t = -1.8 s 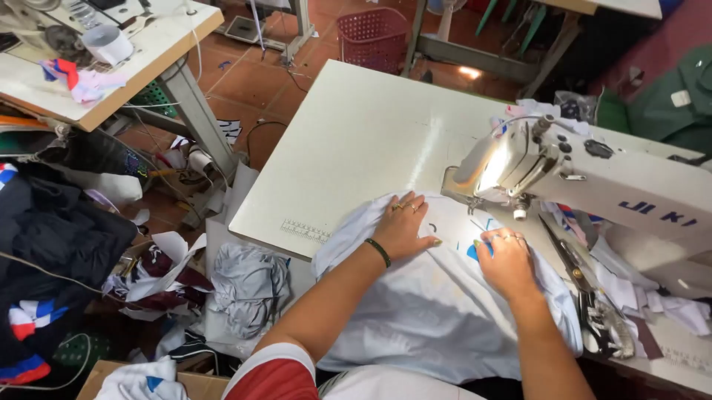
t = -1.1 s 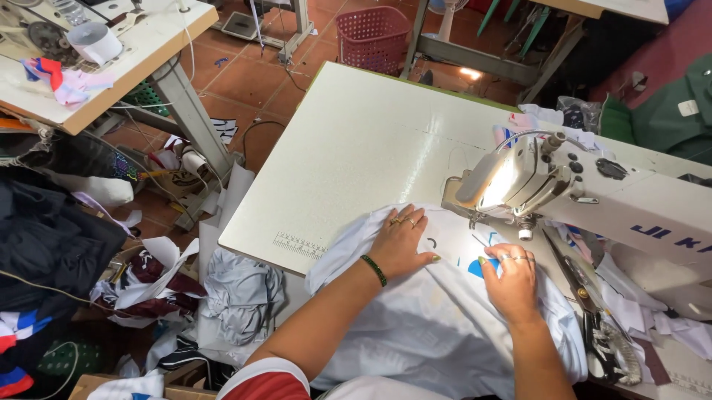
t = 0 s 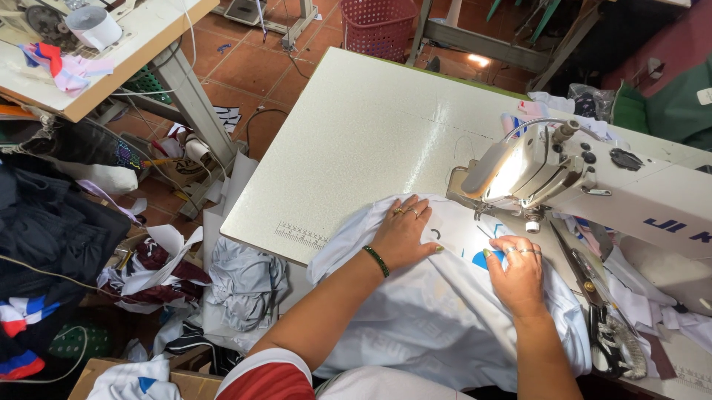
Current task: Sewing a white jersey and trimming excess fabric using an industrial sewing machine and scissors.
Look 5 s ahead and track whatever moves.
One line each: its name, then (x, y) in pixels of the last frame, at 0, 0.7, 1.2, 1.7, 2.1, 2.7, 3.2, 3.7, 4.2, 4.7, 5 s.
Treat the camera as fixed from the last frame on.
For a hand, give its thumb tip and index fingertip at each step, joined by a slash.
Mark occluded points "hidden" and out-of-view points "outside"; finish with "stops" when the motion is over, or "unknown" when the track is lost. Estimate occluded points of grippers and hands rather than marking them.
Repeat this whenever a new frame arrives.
white jersey with blue print: (445, 296) (440, 290) (438, 291) (438, 297) (438, 294) (453, 296) (447, 294) (462, 321) (443, 305) (427, 306) (424, 298)
white rectangular fabric strip: hidden hidden hidden hidden hidden outside outside outside (467, 291) (457, 279) (466, 271)
left hand: (441, 247)/(428, 210) (439, 247)/(429, 211) (452, 269)/(457, 232) (422, 316)/(427, 318) (433, 292)/(431, 265) (448, 285)/(441, 258) (433, 281)/(429, 256) (460, 297)/(459, 277) (473, 256)/(475, 242) (450, 243)/(451, 230) (460, 228)/(463, 220)
right hand: (491, 254)/(492, 245) (490, 253)/(492, 246) (476, 272)/(489, 256) (480, 288)/(489, 285) (504, 321)/(504, 287) outside outside outside (484, 315)/(485, 300) (536, 272)/(539, 276) (520, 248)/(519, 244)

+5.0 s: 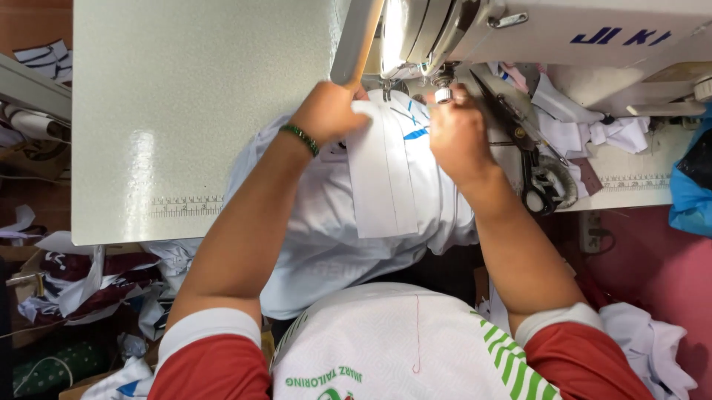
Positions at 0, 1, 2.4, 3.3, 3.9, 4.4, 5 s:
white jersey with blue print: (350, 211) (345, 202) (345, 195) (342, 195) (346, 195) stops
white rectangular fabric strip: (382, 169) (382, 180) (385, 174) (383, 160) (385, 150) stops
left hand: (362, 118)/(364, 107) (369, 134)/(370, 123) (362, 135)/(357, 123) (366, 123)/(369, 107) (379, 143)/(376, 104) (382, 140)/(376, 100) (385, 130)/(375, 98)
right hand: (438, 114)/(437, 110) (409, 130)/(402, 131) (417, 119)/(405, 121) (390, 123)/(390, 118) (397, 116)/(396, 102) (399, 117)/(397, 101) (403, 120)/(405, 101)

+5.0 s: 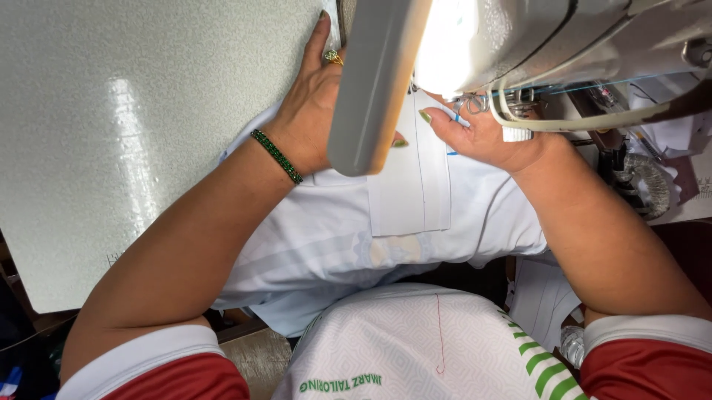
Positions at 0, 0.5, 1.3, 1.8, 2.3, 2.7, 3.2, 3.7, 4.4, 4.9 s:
white jersey with blue print: (362, 222) (380, 214) (386, 212) (383, 245) (393, 231) (375, 233) (386, 236) (383, 233) stops
white rectangular fabric strip: (408, 158) (381, 159) (396, 146) (389, 167) (405, 129) (391, 138) (405, 132) stops
left hand: (407, 141)/(392, 93) (370, 136)/(357, 110) (393, 183)/(359, 171) (393, 223)/(396, 217) (361, 180)/(380, 179) (385, 211)/(385, 201) (384, 195)/(379, 190) (395, 195)/(393, 197) (400, 195)/(395, 194) (401, 195)/(401, 188)
right hand: (429, 113)/(434, 87) (527, 146)/(539, 103) (451, 146)/(449, 114) (442, 209)/(451, 213) (447, 226)/(471, 226) (435, 206)/(446, 209) (459, 199)/(454, 180) (433, 201)/(436, 189) (437, 204)/(434, 191) (433, 207)/(435, 191)

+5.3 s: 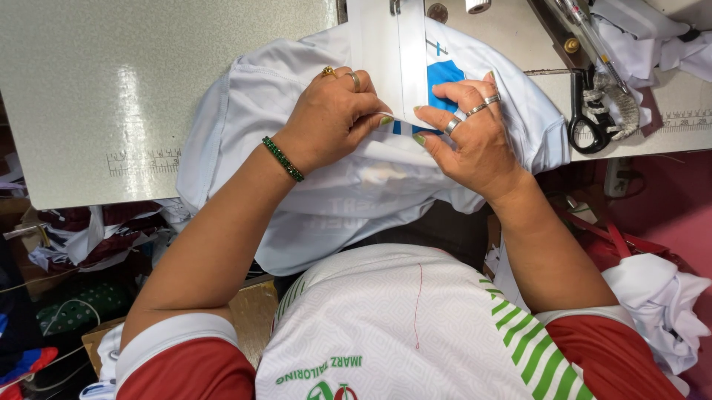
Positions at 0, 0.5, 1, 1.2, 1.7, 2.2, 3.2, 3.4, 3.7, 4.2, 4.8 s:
white jersey with blue print: (369, 158) (370, 152) (373, 148) (373, 148) (372, 152) (371, 143) (362, 112) (362, 120) (367, 121) (363, 102) (361, 104)
white rectangular fabric strip: (389, 59) (389, 61) (389, 53) (389, 54) (390, 57) (392, 54) (387, 17) (383, 20) (394, 8) stops
left hand: (387, 117)/(387, 115) (395, 135)/(382, 125) (386, 106)/(353, 117) (386, 108)/(357, 118) (386, 130)/(386, 80) (385, 117)/(382, 59) (381, 51)/outside (386, 126)/(375, 105) (384, 64)/(385, 37) (377, 38)/(387, 31) (379, 36)/(387, 33)
right hand: (419, 134)/(420, 115) (427, 134)/(417, 121) (427, 113)/(418, 112) (425, 119)/(418, 116) (428, 131)/(420, 120) (426, 123)/(421, 108) (422, 53)/(413, 41) (416, 50)/(412, 46) (416, 39)/(418, 39) (431, 41)/(415, 39) (421, 39)/(415, 38)

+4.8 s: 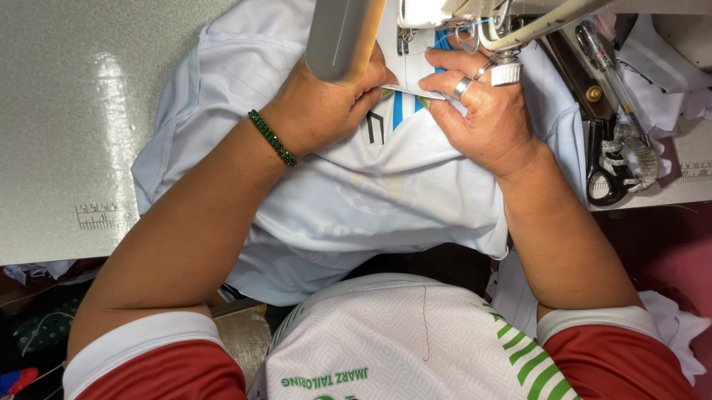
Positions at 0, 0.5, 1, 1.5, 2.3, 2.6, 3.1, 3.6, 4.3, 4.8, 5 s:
white jersey with blue print: (362, 156) (364, 160) (360, 148) (357, 143) (357, 142) (355, 137) (359, 131) (352, 133) (346, 134) (355, 137) (349, 147)
white rectangular fabric strip: (405, 53) (409, 66) (411, 58) (413, 49) (411, 60) (410, 58) (410, 59) (413, 55) (414, 52) (412, 50) (393, 41)
left hand: (384, 84)/(393, 81) (383, 90)/(394, 82) (389, 65)/(391, 57) (384, 61)/(394, 54) (391, 71)/(384, 61) (391, 56)/(363, 51) (373, 52)/(381, 54) (380, 56)/(385, 45) (384, 63)/(378, 39) (388, 77)/(378, 53) (373, 90)/(365, 40)
right hand: (431, 88)/(424, 89) (442, 98)/(425, 91) (437, 86)/(427, 70) (441, 68)/(427, 56) (440, 82)/(421, 68) (439, 73)/(423, 49) (441, 65)/(421, 43) (440, 69)/(422, 43) (434, 66)/(429, 37) (429, 67)/(426, 45) (419, 62)/(410, 33)

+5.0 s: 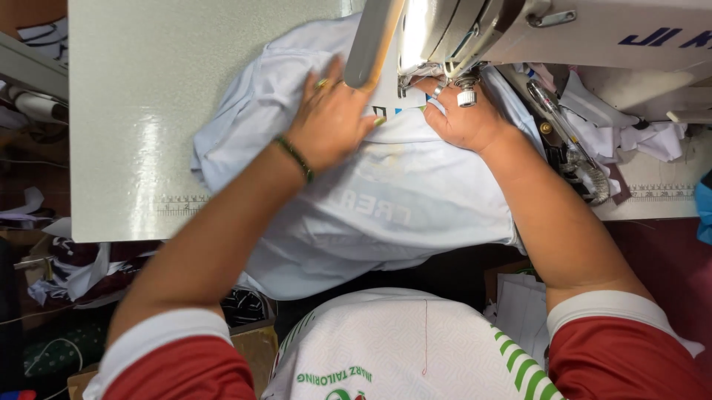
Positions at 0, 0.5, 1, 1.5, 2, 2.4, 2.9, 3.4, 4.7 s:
white jersey with blue print: (362, 161) (335, 140) (332, 136) (330, 133) (335, 132) (330, 127) (327, 127) stops
white rectangular fabric strip: (395, 87) (392, 79) (401, 91) (398, 99) (405, 92) (400, 102) (404, 101) stops
left hand: (381, 118)/(376, 85) (256, 100)/(255, 54) (390, 128)/(387, 103) (392, 130)/(385, 101) (368, 145)/(381, 109) (384, 132)/(379, 104) (387, 128)/(398, 97) stops
right hand: (413, 100)/(407, 83) (396, 127)/(418, 87) (415, 119)/(417, 90) (414, 115)/(413, 92) (431, 157)/(440, 142) (431, 112)/(411, 103) (437, 113)/(411, 103) (439, 109)/(418, 105) (465, 101)/(469, 92)

